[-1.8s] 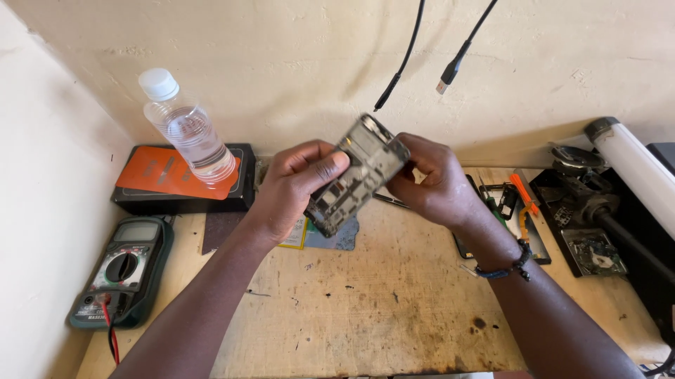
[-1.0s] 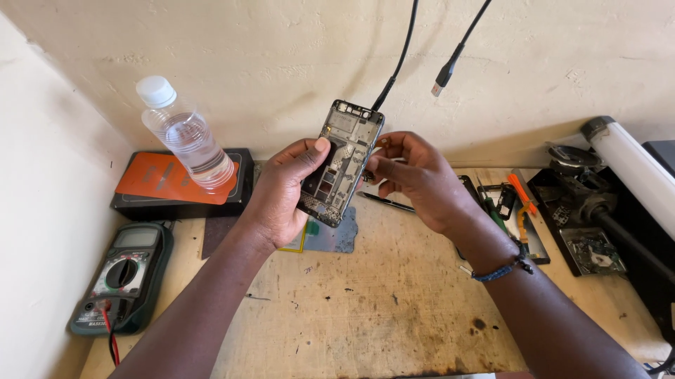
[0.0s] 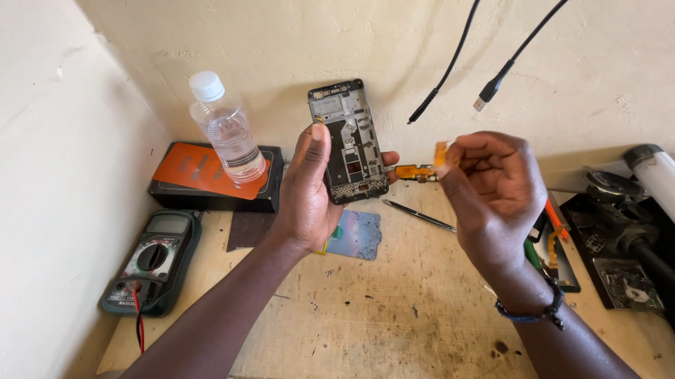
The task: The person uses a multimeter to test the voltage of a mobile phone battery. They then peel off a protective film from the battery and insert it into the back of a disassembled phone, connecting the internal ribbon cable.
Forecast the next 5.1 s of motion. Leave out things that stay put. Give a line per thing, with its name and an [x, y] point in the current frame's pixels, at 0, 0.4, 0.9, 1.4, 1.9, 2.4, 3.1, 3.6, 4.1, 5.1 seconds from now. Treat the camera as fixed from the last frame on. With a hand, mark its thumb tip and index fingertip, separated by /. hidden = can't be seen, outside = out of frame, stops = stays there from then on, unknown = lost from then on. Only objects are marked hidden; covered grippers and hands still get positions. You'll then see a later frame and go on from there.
disassembled phone frame: [348, 142] [346, 140] [354, 145] [358, 143] [360, 142] [359, 138] [365, 139] [358, 134] [361, 137] [367, 144]
orange ribbon cable with small board: [425, 169] [393, 186] [371, 190] [381, 180] [383, 184] [390, 181] [387, 177] [383, 176] [395, 176] [395, 178]
left hand: [321, 128]/[353, 125] [302, 134]/[362, 117] [312, 138]/[372, 125] [361, 203]/[366, 135] [369, 205]/[370, 136] [369, 198]/[374, 134] [367, 198]/[383, 135] [358, 199]/[375, 130] [383, 190]/[389, 146] [376, 191]/[384, 156]
right hand: [443, 163]/[466, 144] [410, 183]/[424, 164] [388, 197]/[397, 180] [383, 192]/[391, 187] [387, 187]/[395, 184] [381, 195]/[391, 185] [394, 190]/[404, 184] [390, 186]/[394, 183] [390, 192]/[396, 190] [396, 186]/[410, 206]

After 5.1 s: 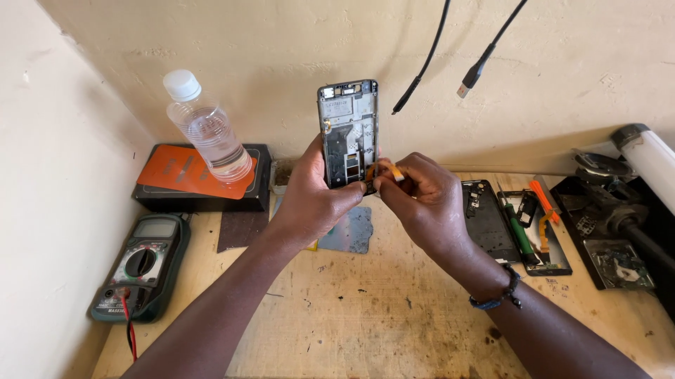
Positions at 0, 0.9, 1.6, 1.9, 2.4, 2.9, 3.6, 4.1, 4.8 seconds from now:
disassembled phone frame: [349, 137] [362, 143] [389, 163] [377, 153] [365, 144] [348, 140] [370, 147] [371, 151] [379, 153]
orange ribbon cable with small board: [380, 169] [370, 195] hidden hidden hidden [386, 176] hidden hidden [372, 182]
left hand: [361, 184]/[367, 148] [355, 176]/[365, 144] [361, 177]/[376, 150] [363, 174]/[371, 143] [373, 181]/[367, 148] [384, 184]/[369, 144] [367, 183]/[366, 156] [366, 178]/[367, 148] [366, 174]/[373, 151]
right hand: [381, 177]/[396, 198] [371, 198]/[370, 188] [368, 183]/[376, 181] [370, 183]/[375, 173] [376, 184]/[379, 180] [439, 139]/[418, 132] [372, 175]/[374, 169] [381, 178]/[384, 175] [369, 179]/[372, 173]

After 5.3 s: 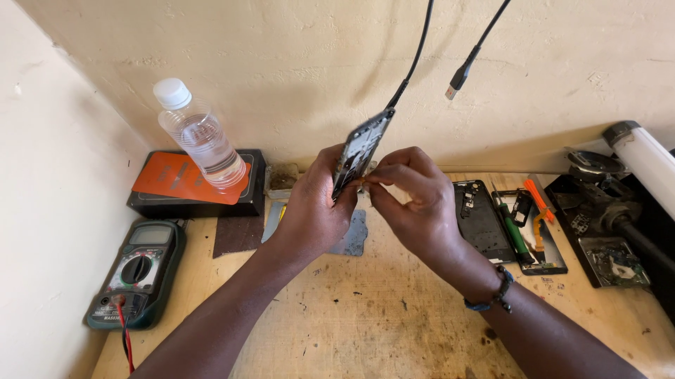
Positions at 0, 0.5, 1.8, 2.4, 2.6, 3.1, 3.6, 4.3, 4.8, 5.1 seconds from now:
disassembled phone frame: [361, 154] [326, 136] [339, 132] [376, 108] [373, 115] [379, 113] [382, 115] [386, 119] [377, 119] [384, 130]
orange ribbon cable with small board: [360, 178] [357, 170] [377, 180] [398, 165] [386, 175] [391, 172] [387, 178] [384, 180] [394, 173] [393, 159]
left hand: [356, 179]/[357, 151] [351, 196]/[349, 144] [347, 214]/[367, 139] [357, 174]/[363, 162] [346, 177]/[358, 163] [344, 177]/[360, 157] [340, 176]/[357, 165] [338, 168]/[354, 163] [347, 164]/[357, 159] [361, 170]/[363, 177]
right hand: [369, 183]/[367, 179] [371, 187]/[360, 196] [367, 184]/[374, 177] [390, 168]/[398, 161] [379, 177]/[387, 169] [378, 173]/[389, 169] [377, 176]/[388, 173] [372, 183]/[384, 176] [378, 176]/[383, 159] [392, 158]/[388, 155]

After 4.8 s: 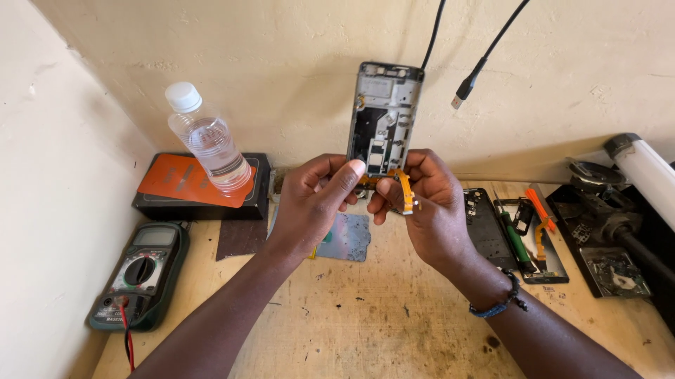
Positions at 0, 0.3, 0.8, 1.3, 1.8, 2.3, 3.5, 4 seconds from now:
disassembled phone frame: [383, 125] [390, 137] [386, 153] [349, 183] [346, 188] [340, 191] [348, 176] [340, 177]
orange ribbon cable with small board: [399, 179] [399, 165] [397, 183] [364, 218] [362, 221] [354, 229] [367, 197] [360, 195]
left hand: [352, 168]/[363, 164] [366, 175]/[368, 182] [373, 178]/[374, 178] [366, 174]/[361, 168] [365, 176]/[359, 164] [364, 179]/[354, 161] [373, 186]/[364, 165] [365, 175]/[355, 169]
right hand: [383, 181]/[388, 165] [398, 164]/[393, 161] [395, 164]/[391, 163] [366, 196]/[365, 196] [361, 198]/[362, 197] [357, 203]/[357, 198] [365, 195]/[355, 186] [353, 211]/[344, 181]

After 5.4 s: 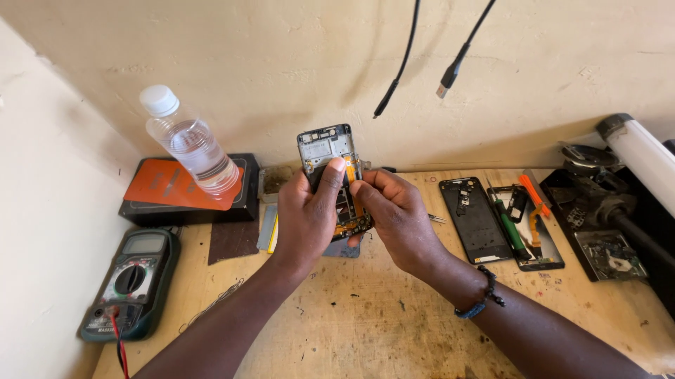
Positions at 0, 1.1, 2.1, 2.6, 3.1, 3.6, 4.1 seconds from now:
disassembled phone frame: [333, 182] [269, 138] [280, 144] [335, 169] [335, 171] [339, 176] [345, 172]
orange ribbon cable with small board: [354, 193] [293, 148] [305, 156] [340, 216] [339, 217] [342, 222] [349, 219]
yellow-edged phone battery: [274, 236] [289, 233] [365, 184] [344, 182] [340, 186] [340, 189] [347, 182]
left hand: [336, 165]/[342, 189] [270, 127]/[283, 124] [242, 122]/[295, 124] [285, 144]/[356, 141] [290, 146]/[355, 142] [334, 181]/[352, 152] [347, 189]/[357, 147]
right hand: [354, 185]/[340, 186] [288, 255]/[303, 203] [388, 173]/[391, 150] [366, 173]/[371, 155] [358, 179]/[364, 165] [357, 183]/[370, 177] [361, 177]/[373, 176]

